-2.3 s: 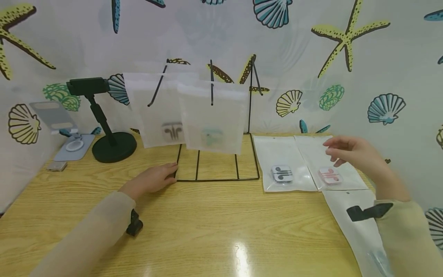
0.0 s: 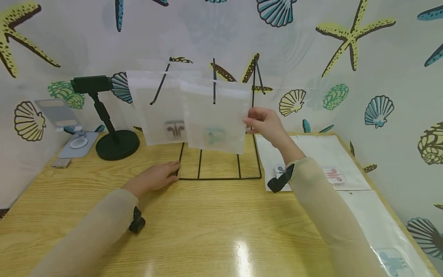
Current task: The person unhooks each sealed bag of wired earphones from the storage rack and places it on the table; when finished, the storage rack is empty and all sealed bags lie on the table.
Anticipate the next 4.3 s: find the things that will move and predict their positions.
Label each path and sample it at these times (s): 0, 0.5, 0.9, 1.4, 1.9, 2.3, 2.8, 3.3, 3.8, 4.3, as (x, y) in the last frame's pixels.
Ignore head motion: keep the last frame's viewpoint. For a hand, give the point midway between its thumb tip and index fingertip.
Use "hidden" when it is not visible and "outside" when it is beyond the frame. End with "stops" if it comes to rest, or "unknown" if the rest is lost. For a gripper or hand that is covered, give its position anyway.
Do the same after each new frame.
white bag with teal earphones: (215, 116) (216, 116) (217, 118) (218, 124) (219, 131) (219, 134) (222, 141) (236, 159) (253, 177) (266, 198)
right hand: (230, 120) (231, 119) (232, 118) (235, 121) (237, 126) (239, 129) (243, 135) (253, 150) (269, 166) (282, 183)

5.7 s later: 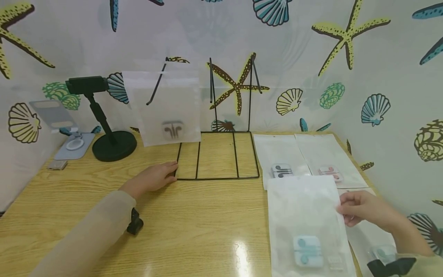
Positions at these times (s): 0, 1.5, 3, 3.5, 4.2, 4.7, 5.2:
white bag with teal earphones: (307, 227) (305, 237) (300, 238) stops
right hand: (314, 202) (305, 212) (284, 171) (262, 158) (243, 149) (241, 162) (240, 170)

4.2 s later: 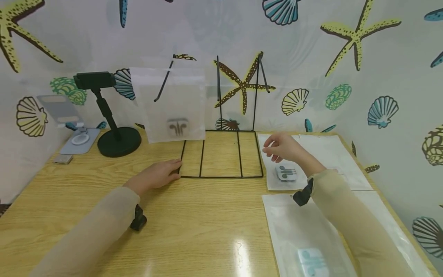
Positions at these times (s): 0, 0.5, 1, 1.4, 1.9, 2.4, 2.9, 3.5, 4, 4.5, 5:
white bag with gray-looking earphones: (284, 165) (284, 165) (286, 160) (282, 160) (286, 160) (285, 153) stops
right hand: (248, 149) (245, 161) (243, 169) (244, 172) (244, 170) (243, 169) (240, 173) stops

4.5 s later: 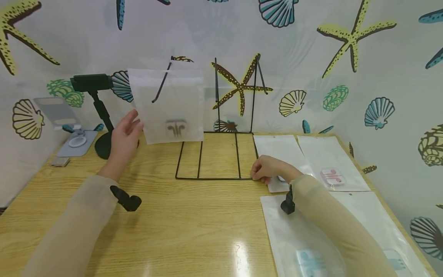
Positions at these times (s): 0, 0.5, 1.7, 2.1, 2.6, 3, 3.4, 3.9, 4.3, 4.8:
white bag with white earphones: (168, 105) (170, 108) (170, 113) (167, 119) (165, 129) (164, 136) (162, 142) (179, 159) (208, 193) (211, 212)
left hand: (137, 117) (144, 118) (148, 124) (146, 130) (143, 140) (141, 146) (138, 152) (149, 164) (174, 186) (180, 196)

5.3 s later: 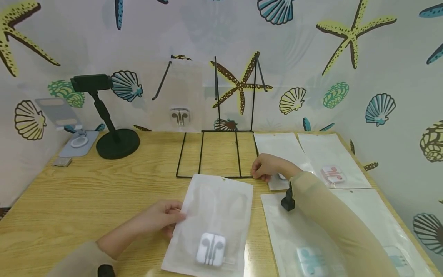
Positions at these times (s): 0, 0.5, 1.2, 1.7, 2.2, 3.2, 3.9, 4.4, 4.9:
white bag with white earphones: (213, 225) (220, 234) (225, 234) stops
left hand: (180, 207) (184, 214) (185, 218) (179, 209) (167, 175) (147, 117) (143, 104) stops

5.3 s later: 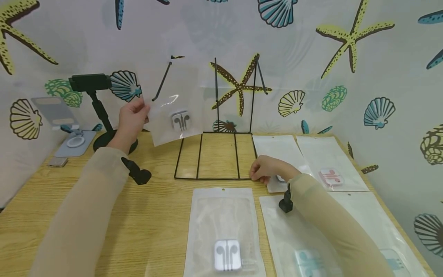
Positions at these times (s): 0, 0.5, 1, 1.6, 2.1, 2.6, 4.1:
clear bag with white earphones: (171, 101) (171, 103) (170, 107) (169, 114) (167, 119) (165, 125) (152, 171)
left hand: (145, 105) (143, 106) (144, 109) (142, 114) (140, 118) (138, 123) (125, 160)

